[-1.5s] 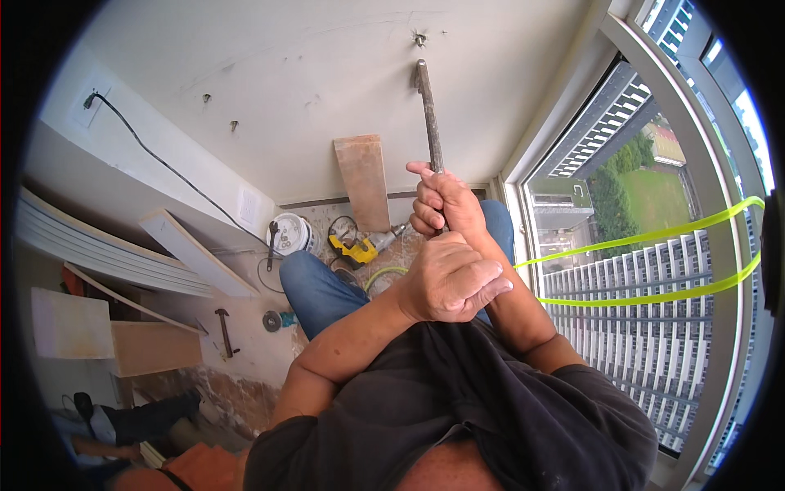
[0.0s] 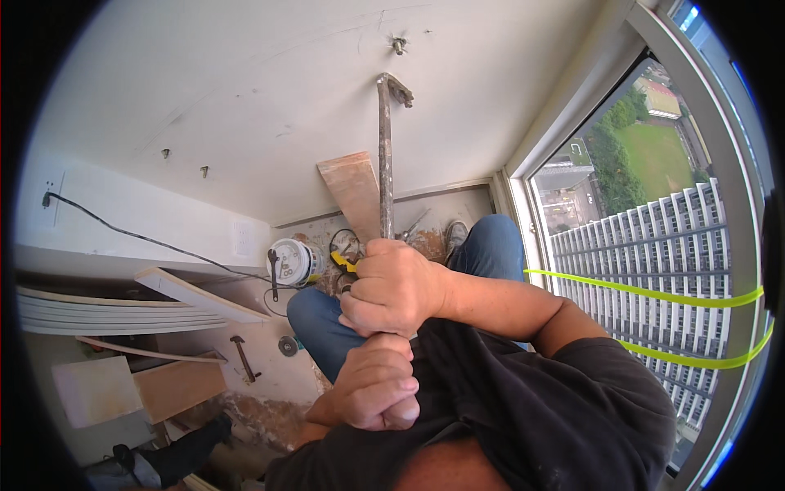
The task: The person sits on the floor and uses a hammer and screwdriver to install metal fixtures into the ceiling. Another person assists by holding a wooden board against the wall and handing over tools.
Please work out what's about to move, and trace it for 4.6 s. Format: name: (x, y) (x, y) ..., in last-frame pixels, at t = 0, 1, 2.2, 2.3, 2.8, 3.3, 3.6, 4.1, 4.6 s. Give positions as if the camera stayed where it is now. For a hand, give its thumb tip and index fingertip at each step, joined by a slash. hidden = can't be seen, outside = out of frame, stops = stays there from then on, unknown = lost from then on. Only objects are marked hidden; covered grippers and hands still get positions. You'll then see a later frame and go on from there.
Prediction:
metal crowbar: (386, 196) (376, 188) (324, 339) (326, 331) (330, 324) (332, 318) stops
left hand: (423, 407)/(408, 382) (390, 405)/(379, 386) (340, 299)/(337, 298) (342, 319)/(338, 320) stops
right hand: (350, 319)/(364, 302) (346, 325)/(361, 308) (364, 325)/(355, 316) (391, 200)/(389, 196) (413, 88)/(405, 101) (410, 93)/(402, 104) (409, 95)/(405, 103) (406, 95)/(411, 101) (411, 87)/(412, 102)

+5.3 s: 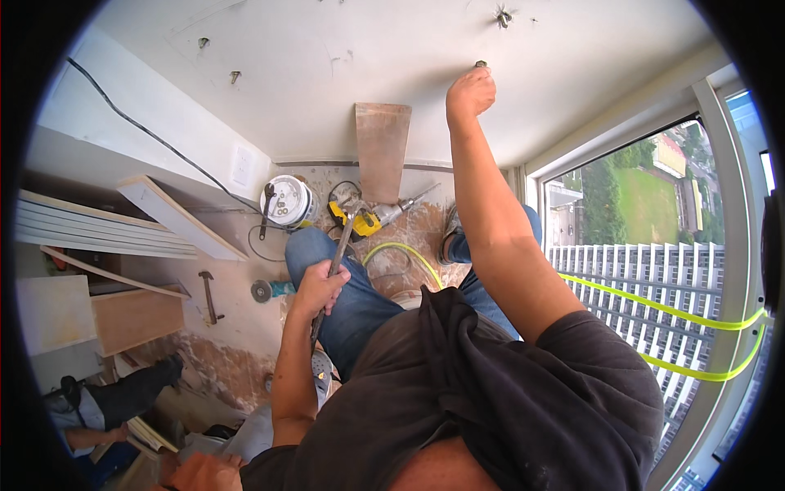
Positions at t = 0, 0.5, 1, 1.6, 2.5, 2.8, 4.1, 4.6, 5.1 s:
metal crowbar: (334, 268) (334, 267) (334, 266) (323, 279) (412, 194) (437, 186) (543, 171) (550, 159) (553, 157)
left hand: (347, 274)/(344, 275) (346, 275)/(344, 276) (347, 274)/(344, 275) (337, 264)/(339, 274) (432, 141)/(435, 164) (459, 103)/(461, 126) (539, 106)/(535, 115) (568, 213)/(595, 191) (582, 239)/(611, 224)
right hand: (477, 67)/(470, 80) (501, 73)/(480, 81) (482, 69)/(475, 77) (479, 71)/(478, 77) (468, 72)/(457, 74) (469, 72)/(456, 73) (568, 273)/(551, 257) (566, 286)/(553, 271) (590, 349)/(563, 315)

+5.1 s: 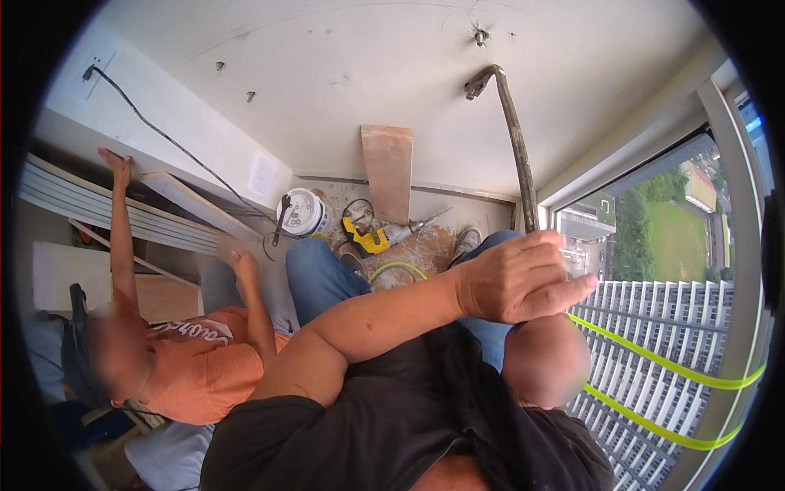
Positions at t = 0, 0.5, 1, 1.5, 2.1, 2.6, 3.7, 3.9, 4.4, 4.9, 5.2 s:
metal crowbar: (525, 182) (521, 169) (527, 182) (491, 219) (401, 193) (409, 206) (388, 229) (383, 227) (396, 230) (421, 236) (426, 193)
left hand: (562, 277)/(592, 262) (565, 301)/(579, 288) (567, 301)/(576, 284) (489, 119)/(494, 123) (452, 92)/(465, 104) (451, 111)/(464, 117) (295, 329)/(327, 259) (306, 370)/(319, 297) (320, 380)/(339, 332) (418, 383)/(411, 356) (397, 372)/(397, 365)
right hand: (540, 406)/(521, 361) (531, 410)/(522, 385) (530, 399)/(517, 379) (434, 371)/(462, 366) (265, 323)/(317, 339) (300, 323)/(345, 341) (339, 417)/(330, 325) (385, 347)/(378, 254) (421, 143)/(394, 153) (437, 159)/(413, 166) (406, 214)/(381, 225)

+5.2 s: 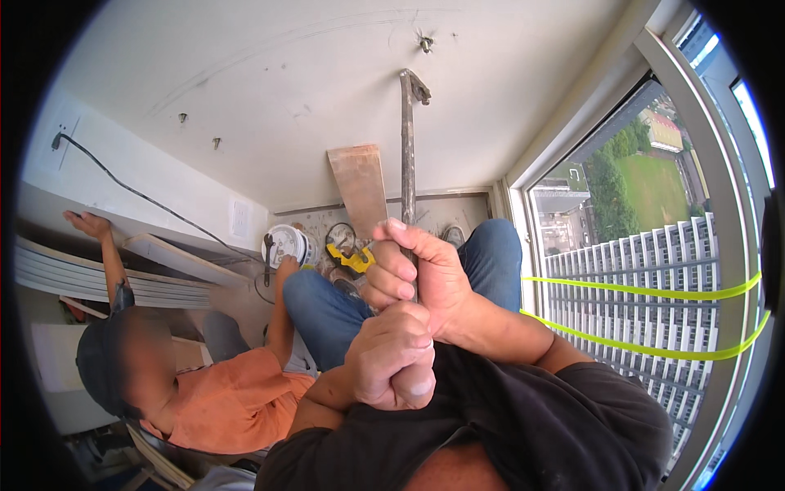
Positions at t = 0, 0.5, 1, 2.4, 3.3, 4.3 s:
metal crowbar: (408, 196) (390, 169) (386, 176) (384, 284) (350, 353) (361, 339)
left hand: (421, 355)/(421, 344) (393, 357)/(386, 353) (381, 350)/(375, 333) (386, 258)/(385, 276) (363, 352)/(352, 359) (366, 347)/(361, 359)
right hand: (394, 220)/(376, 233) (372, 222)/(350, 250) (366, 212)/(349, 242) (366, 302)/(373, 312) (434, 98)/(442, 112) (443, 120)/(451, 126)

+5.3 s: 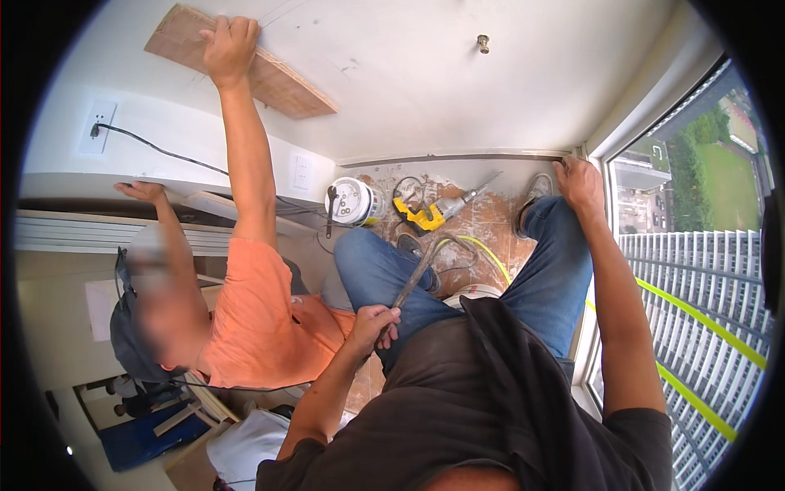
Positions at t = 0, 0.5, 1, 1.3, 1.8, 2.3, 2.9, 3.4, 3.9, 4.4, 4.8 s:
metal crowbar: (402, 298) (401, 298) (407, 297) (411, 298) (424, 295) (418, 295) (411, 298) (412, 296) (419, 291) (421, 291) (415, 294)
left hand: (397, 310)/(397, 322) (397, 308)/(396, 322) (409, 306)/(406, 320) (416, 304)/(411, 319) (425, 296)/(422, 311) (416, 300)/(413, 313) (411, 305)/(409, 317) (413, 301)/(413, 314) (417, 297)/(416, 310) (419, 297)/(417, 311) (413, 300)/(412, 314)
right hand: (558, 163)/(568, 168) (558, 159)/(569, 167) (562, 158)/(573, 165) (568, 154)/(579, 160) (570, 147)/(577, 149) (569, 162)/(576, 165) (510, 12)/(504, 29) outside outside outside outside

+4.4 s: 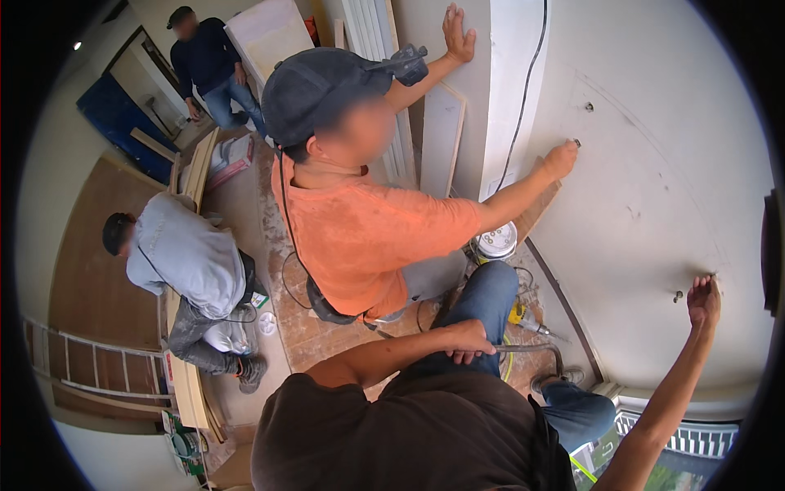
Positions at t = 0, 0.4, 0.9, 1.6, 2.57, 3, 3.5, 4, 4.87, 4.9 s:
metal crowbar: (497, 349) (489, 345) (493, 347) (493, 347) (490, 345) (489, 348) (490, 348) (491, 352) (532, 356) (530, 356)
left hand: (493, 351)/(474, 355) (487, 348)/(469, 352) (487, 347)/(469, 352) (488, 348)/(471, 352) (488, 347)/(468, 351) (487, 348)/(467, 352) (490, 348)/(469, 353) (491, 350)/(470, 356) (490, 345)/(487, 345) (489, 345)/(484, 347)
right hand: (713, 275)/(709, 278) (708, 269)/(704, 273) (710, 278)/(705, 277) (694, 301)/(713, 279) (615, 392)/(618, 397) (614, 392)/(617, 397) (614, 393)/(615, 401) (618, 373)/(624, 377) outside outside

